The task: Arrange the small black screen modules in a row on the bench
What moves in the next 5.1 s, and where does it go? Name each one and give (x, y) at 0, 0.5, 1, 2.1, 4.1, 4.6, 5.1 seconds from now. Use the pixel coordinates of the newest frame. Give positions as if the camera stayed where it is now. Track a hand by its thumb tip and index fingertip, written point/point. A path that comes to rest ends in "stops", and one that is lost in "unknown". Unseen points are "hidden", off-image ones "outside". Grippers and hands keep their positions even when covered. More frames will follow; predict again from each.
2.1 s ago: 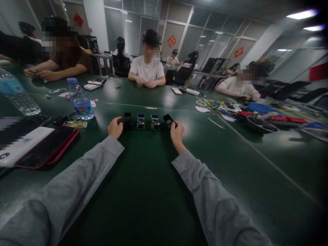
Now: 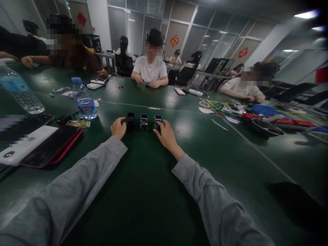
black plastic module case: (300, 204) (300, 204) (300, 204) (300, 204) (300, 204) (262, 176) (242, 161)
green circuit board with screen: (158, 122) (160, 124) (159, 124) (162, 128) hidden hidden (247, 160)
right hand: (154, 130)/(156, 122) (160, 127)/(161, 125) (159, 129)/(161, 123) (163, 131)/(167, 124) unknown

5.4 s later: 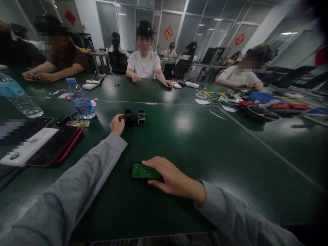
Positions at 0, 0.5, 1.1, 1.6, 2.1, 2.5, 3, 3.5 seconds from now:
black plastic module case: (147, 172) (147, 186) stops
green circuit board with screen: (145, 171) (145, 186) stops
green circuit board with screen: (141, 117) (141, 117) (144, 118) (147, 118) (150, 119) (198, 141) (226, 151) (283, 171)
black plastic module case: (128, 117) (128, 117) (130, 118) (132, 118) (132, 118) (132, 118) (131, 119) (136, 119)
left hand: (122, 119)/(124, 115) (122, 118)/(124, 114) (129, 118)/(129, 114) (130, 118)/(132, 115) (131, 118)/(132, 115) (130, 118)/(131, 114) (129, 117)/(130, 114) (131, 121)/(131, 115)
right hand: (150, 184)/(143, 163) (148, 160)/(143, 145) (143, 128)/(144, 119) (146, 125)/(148, 121) (149, 125)/(152, 121) (199, 147)/(204, 144) unknown

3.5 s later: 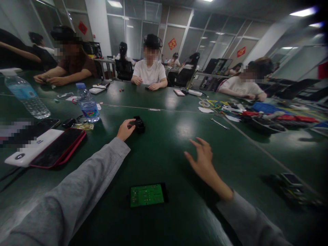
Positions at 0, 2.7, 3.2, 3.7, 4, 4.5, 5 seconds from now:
black plastic module case: (139, 124) hidden hidden (222, 161) (158, 137) (147, 134) (147, 133)
left hand: (134, 126)/(135, 120) (135, 122)/(135, 124) (136, 123)/(136, 124) (136, 123)/(136, 125) (137, 123)/(138, 124) (140, 125)/(140, 127) (143, 132)/(141, 127)

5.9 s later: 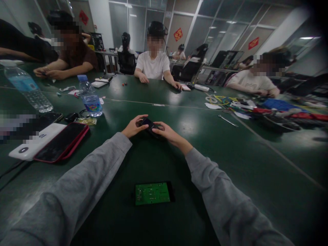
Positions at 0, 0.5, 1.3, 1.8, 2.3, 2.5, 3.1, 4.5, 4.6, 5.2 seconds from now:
black plastic module case: (149, 126) (152, 124) (152, 125) (152, 126) (153, 125) (154, 124) (158, 124) (164, 123) (163, 122) (160, 124)
left hand: (149, 126)/(147, 116) (151, 128)/(146, 116) (150, 129)/(147, 119) (150, 129)/(147, 118) (150, 127)/(147, 118) (150, 128)/(147, 118) (147, 126)/(147, 120) (153, 135)/(157, 129) (153, 133)/(156, 128) (152, 131)/(154, 125)
right hand: (153, 129)/(153, 123) (154, 127)/(156, 122) (153, 129)/(154, 123) (153, 128)/(154, 123) (153, 127)/(155, 122) (155, 124)/(158, 120) (156, 129)/(162, 118) (161, 127)/(167, 116) (160, 127)/(166, 116) (167, 122)/(166, 121)

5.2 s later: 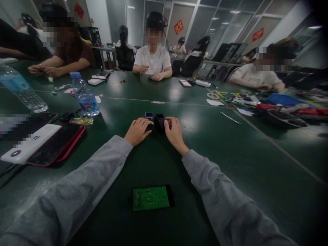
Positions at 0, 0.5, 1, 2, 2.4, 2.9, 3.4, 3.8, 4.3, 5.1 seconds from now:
black plastic module case: (153, 197) (153, 197) (153, 197) (181, 138) (184, 137) (183, 135) (183, 132) (172, 123) (170, 121) (183, 117)
green circuit board with screen: (151, 198) (151, 198) (151, 198) (181, 137) (184, 135) (181, 134) (178, 134) hidden hidden (167, 121)
right hand: (166, 121)/(166, 119) (161, 123)/(159, 119) (165, 116)/(165, 107) (180, 145)/(184, 136) (183, 143)/(188, 134) (184, 139)/(186, 130) (183, 138)/(187, 129) (175, 130)/(173, 119) (169, 128)/(173, 117) (180, 122)/(187, 113)

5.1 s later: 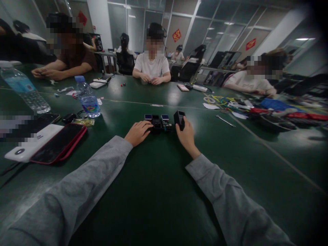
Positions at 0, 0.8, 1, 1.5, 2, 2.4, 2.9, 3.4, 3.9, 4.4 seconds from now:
left hand: (149, 132)/(153, 126) (148, 131)/(153, 126) (146, 130)/(152, 126) (143, 128)/(148, 124) (144, 128)/(148, 124) (149, 129)/(150, 123) (152, 130)/(156, 124) (152, 128)/(154, 121) (150, 129)/(147, 116) (149, 127)/(146, 117)
right hand: (177, 124)/(184, 116) (157, 132)/(157, 122) (157, 131)/(157, 122) (162, 127)/(162, 119) (165, 127)/(164, 120) (165, 127)/(164, 121) (163, 128)/(158, 122) (163, 129)/(161, 119) stops

